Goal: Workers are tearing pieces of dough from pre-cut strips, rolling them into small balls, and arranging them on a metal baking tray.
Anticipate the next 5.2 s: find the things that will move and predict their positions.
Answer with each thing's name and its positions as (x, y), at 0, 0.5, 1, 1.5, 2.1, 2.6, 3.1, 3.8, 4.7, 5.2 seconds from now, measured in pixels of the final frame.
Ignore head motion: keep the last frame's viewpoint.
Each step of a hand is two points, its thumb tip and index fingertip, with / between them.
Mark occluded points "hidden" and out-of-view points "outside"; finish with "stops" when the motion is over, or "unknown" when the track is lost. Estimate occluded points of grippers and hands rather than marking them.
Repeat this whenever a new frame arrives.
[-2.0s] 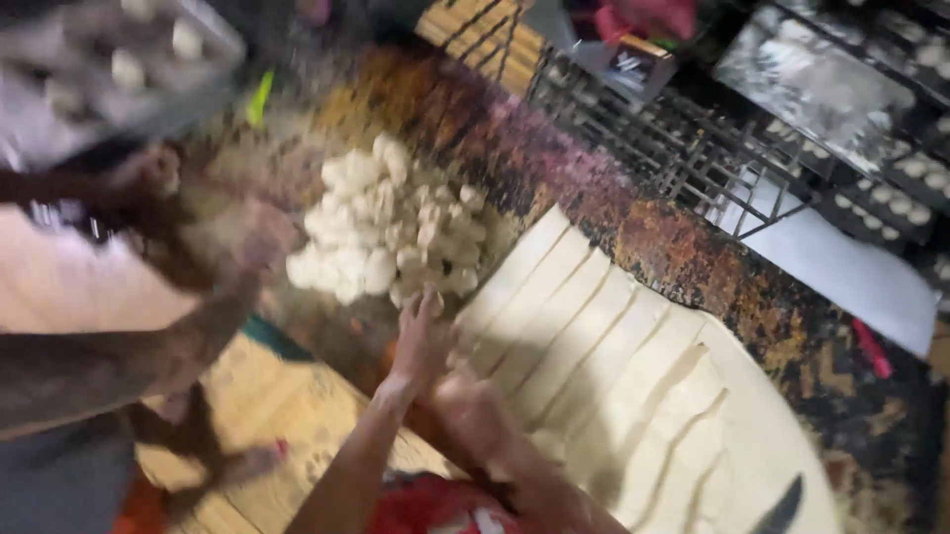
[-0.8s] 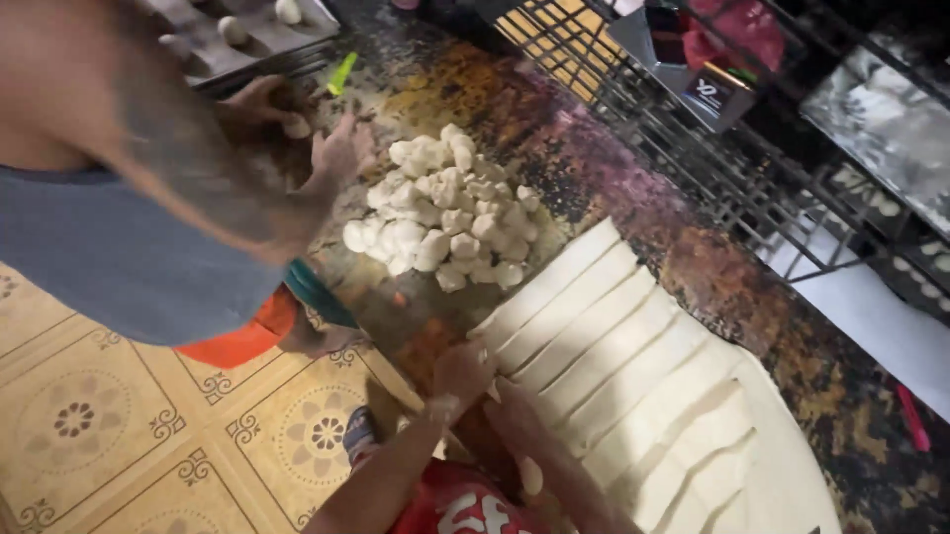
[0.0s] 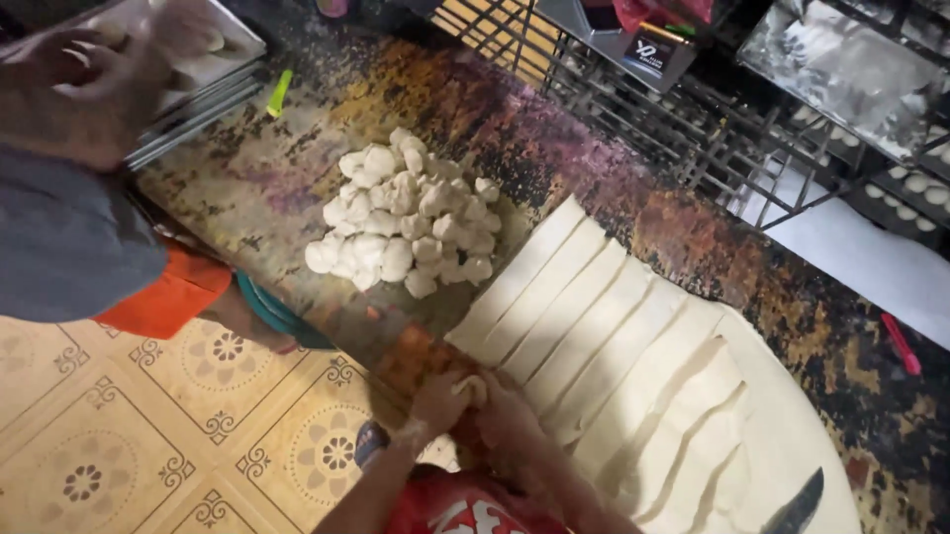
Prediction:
short dough strip: (475, 390) (463, 384) (466, 376) (468, 369) (482, 345) (480, 402) (397, 377) hidden hidden hidden
long dough strip: (675, 423) (675, 423) (675, 423) (675, 423) (675, 423) (675, 423) (675, 423) (675, 423) (699, 399) (566, 392)
left hand: (468, 387)/(478, 385) (457, 354)/(457, 378) (448, 389)/(451, 379) (473, 361)/(464, 377) (454, 365)/(446, 331) (480, 397)/(482, 399) (428, 282)/(417, 286) (552, 424)/(544, 420) (661, 391)/(665, 372) (533, 400)/(538, 345)
right hand: (478, 414)/(474, 381) (446, 396)/(436, 377) (440, 407)/(447, 375) (469, 392)/(474, 389) (464, 386)/(468, 334) (474, 433)/(485, 379) (383, 367)/(399, 376) (601, 437)/(619, 412) (703, 412)/(740, 395) (606, 434)/(632, 440)

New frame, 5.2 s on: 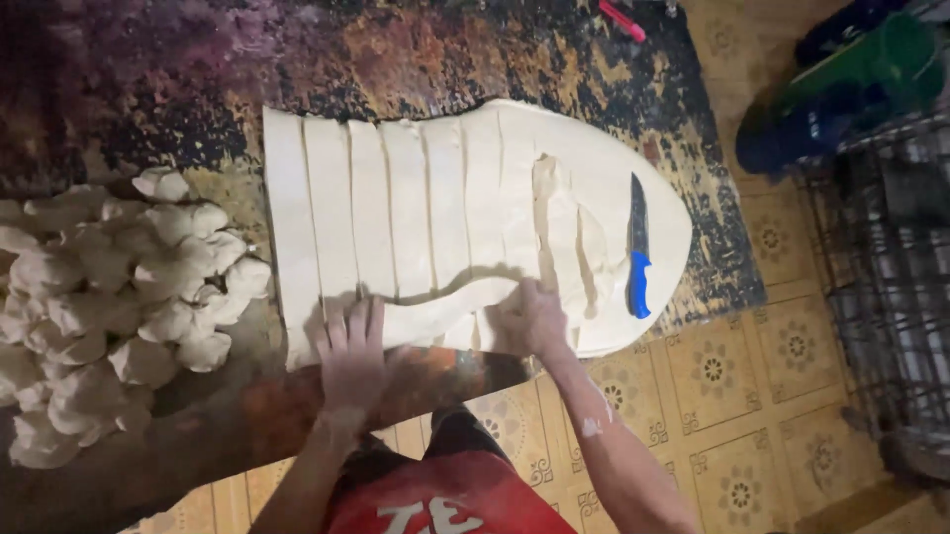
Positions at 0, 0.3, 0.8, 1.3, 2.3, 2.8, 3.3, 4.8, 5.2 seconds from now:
long dough strip: (438, 309) (413, 361) (384, 348) (362, 380) (379, 378) (420, 357) (411, 352) (408, 358) (420, 364)
small dough piece: hidden hidden hidden hidden (263, 502) (154, 476) (133, 476) stops
left hand: (418, 351)/(378, 303) (384, 359)/(358, 348) (284, 438)/(255, 406) (269, 490)/(247, 466) (258, 486)/(282, 487) (233, 470)/(173, 465) (279, 452)/(297, 457) (259, 465)/(280, 470) (206, 502)/(133, 507)
right hand: (494, 312)/(515, 295) (465, 391)/(427, 367) (295, 447)/(262, 423) (283, 490)/(262, 448) (309, 524)/(311, 500) (280, 484)/(286, 455) (319, 484)/(298, 447) (300, 518)/(304, 481) (277, 476)/(252, 481)

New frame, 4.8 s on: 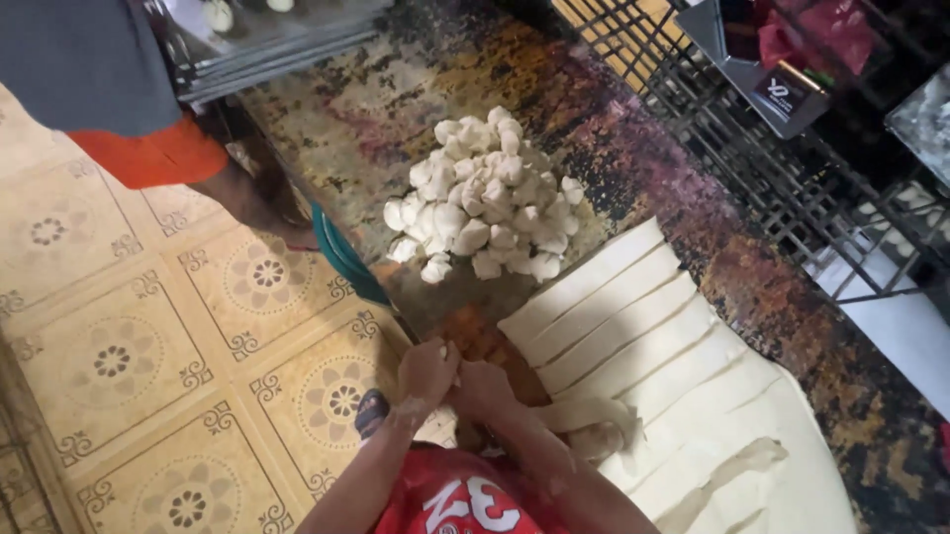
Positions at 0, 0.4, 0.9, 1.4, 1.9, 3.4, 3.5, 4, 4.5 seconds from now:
long dough strip: (579, 414) (586, 426) (587, 419) (595, 433) (598, 415) (614, 426) (616, 428) (610, 428) (540, 336)
small dough piece: hidden hidden hidden hidden (502, 371) (519, 293) stops
left hand: (455, 343)/(447, 360) (448, 323)/(426, 282) (484, 352)/(469, 368) (473, 324)/(449, 284) (492, 383)/(493, 390) (529, 389)/(531, 382) (552, 396)/(545, 378) (541, 379)/(532, 381) (522, 333)/(507, 283)
right hand: (435, 392)/(452, 381) (456, 359)/(449, 344) (462, 384)/(476, 378) (461, 374)/(476, 375) (486, 402)/(491, 384) (559, 419)/(546, 396) (559, 416)/(546, 391) (541, 414)/(536, 390) (539, 361)/(533, 359)

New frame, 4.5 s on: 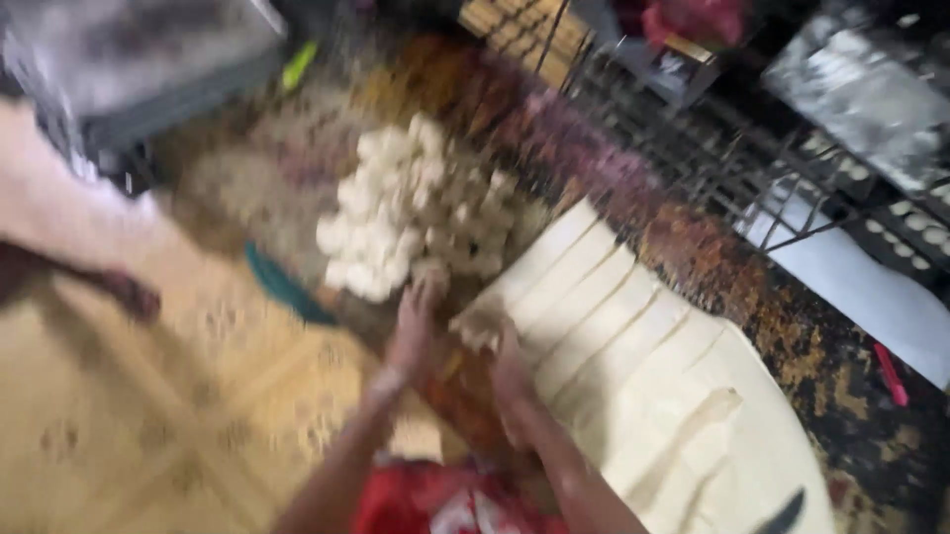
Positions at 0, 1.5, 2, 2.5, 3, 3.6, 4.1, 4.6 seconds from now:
long dough strip: (484, 329) hidden (461, 394) (461, 376) (468, 373) (476, 369) (473, 382) hidden
left hand: (463, 330)/(440, 284) (438, 352)/(424, 307) (463, 387)/(468, 384) (457, 358)/(450, 375) (444, 369)/(445, 347) (471, 358)/(463, 377) (465, 350)/(459, 366) (443, 392)/(441, 403)
right hand: (486, 355)/(482, 354) (452, 341)/(443, 325) (452, 408)/(449, 382) (446, 398)/(462, 402) (460, 373)/(457, 358) (471, 389)/(471, 395) (461, 399)/(475, 401) (458, 417)/(469, 397)

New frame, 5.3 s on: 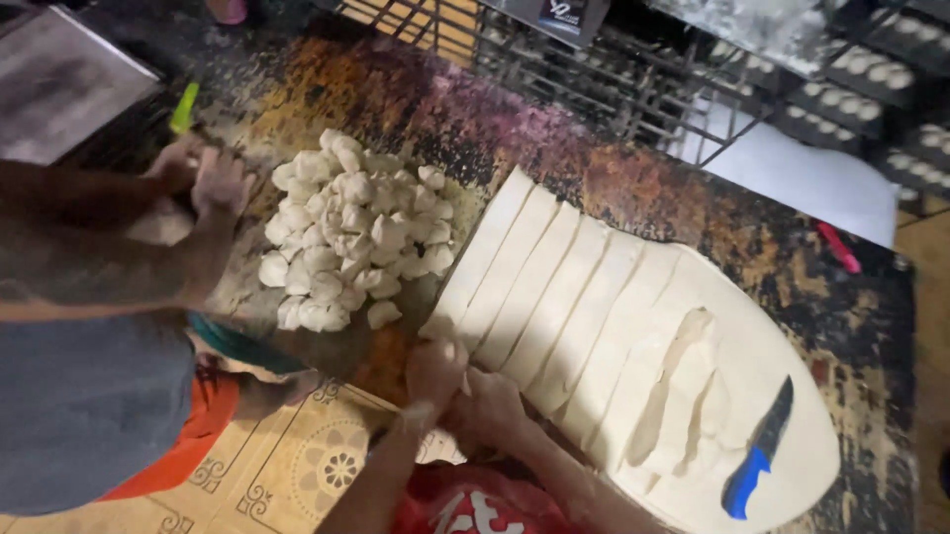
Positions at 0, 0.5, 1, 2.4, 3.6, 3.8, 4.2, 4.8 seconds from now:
long dough strip: (680, 398) (680, 398) (728, 389) (473, 380) (529, 391) (524, 389) (515, 382) (528, 395)
left hand: (459, 340)/(453, 358) (490, 425)/(493, 409) (680, 426)/(664, 422) (438, 393)/(438, 350) (423, 346)/(426, 364) (438, 321)/(435, 343) (443, 308)/(438, 320) (445, 342)/(448, 340)
right hand: (441, 396)/(448, 394) (495, 425)/(501, 401) (730, 436)/(738, 421) (472, 420)/(477, 408) (424, 395)/(436, 330) (441, 349)/(439, 350) (434, 344)/(445, 357) (432, 366)/(437, 326)

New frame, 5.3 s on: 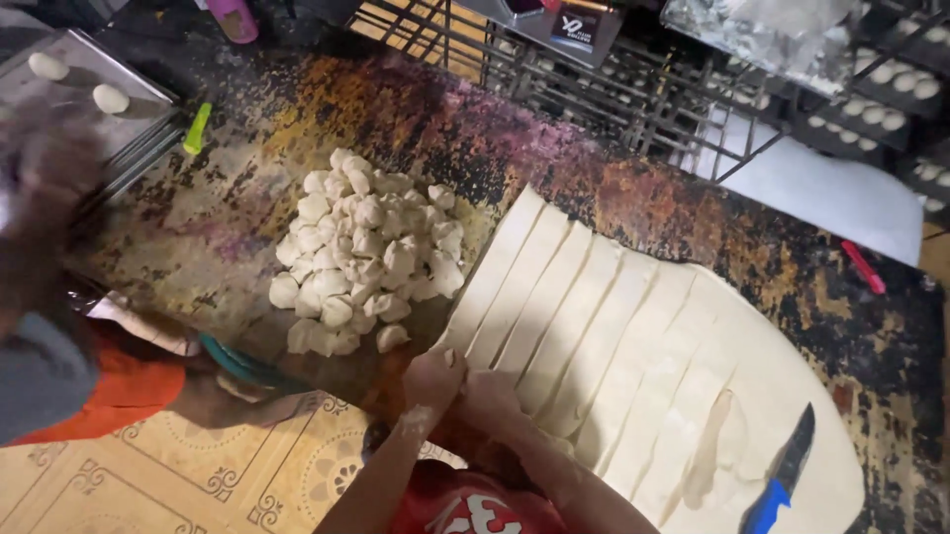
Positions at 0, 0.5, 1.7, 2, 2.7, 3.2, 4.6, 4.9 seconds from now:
long dough strip: (546, 439) hidden (547, 438) (488, 399) (486, 402) (485, 405) hidden hidden
left hand: (458, 351)/(450, 365) (426, 375)/(432, 366) (464, 395)/(471, 383) (480, 399)/(483, 395) (453, 314)/(442, 304) (480, 409)/(495, 397) (460, 358)/(449, 378) (444, 334)/(442, 345)
right hand: (454, 394)/(468, 394) (452, 383)/(450, 357) (478, 399)/(470, 378) (493, 402)/(490, 402) (455, 400)/(461, 396) (496, 435)/(508, 400) (452, 386)/(458, 393) (400, 397)/(409, 411)

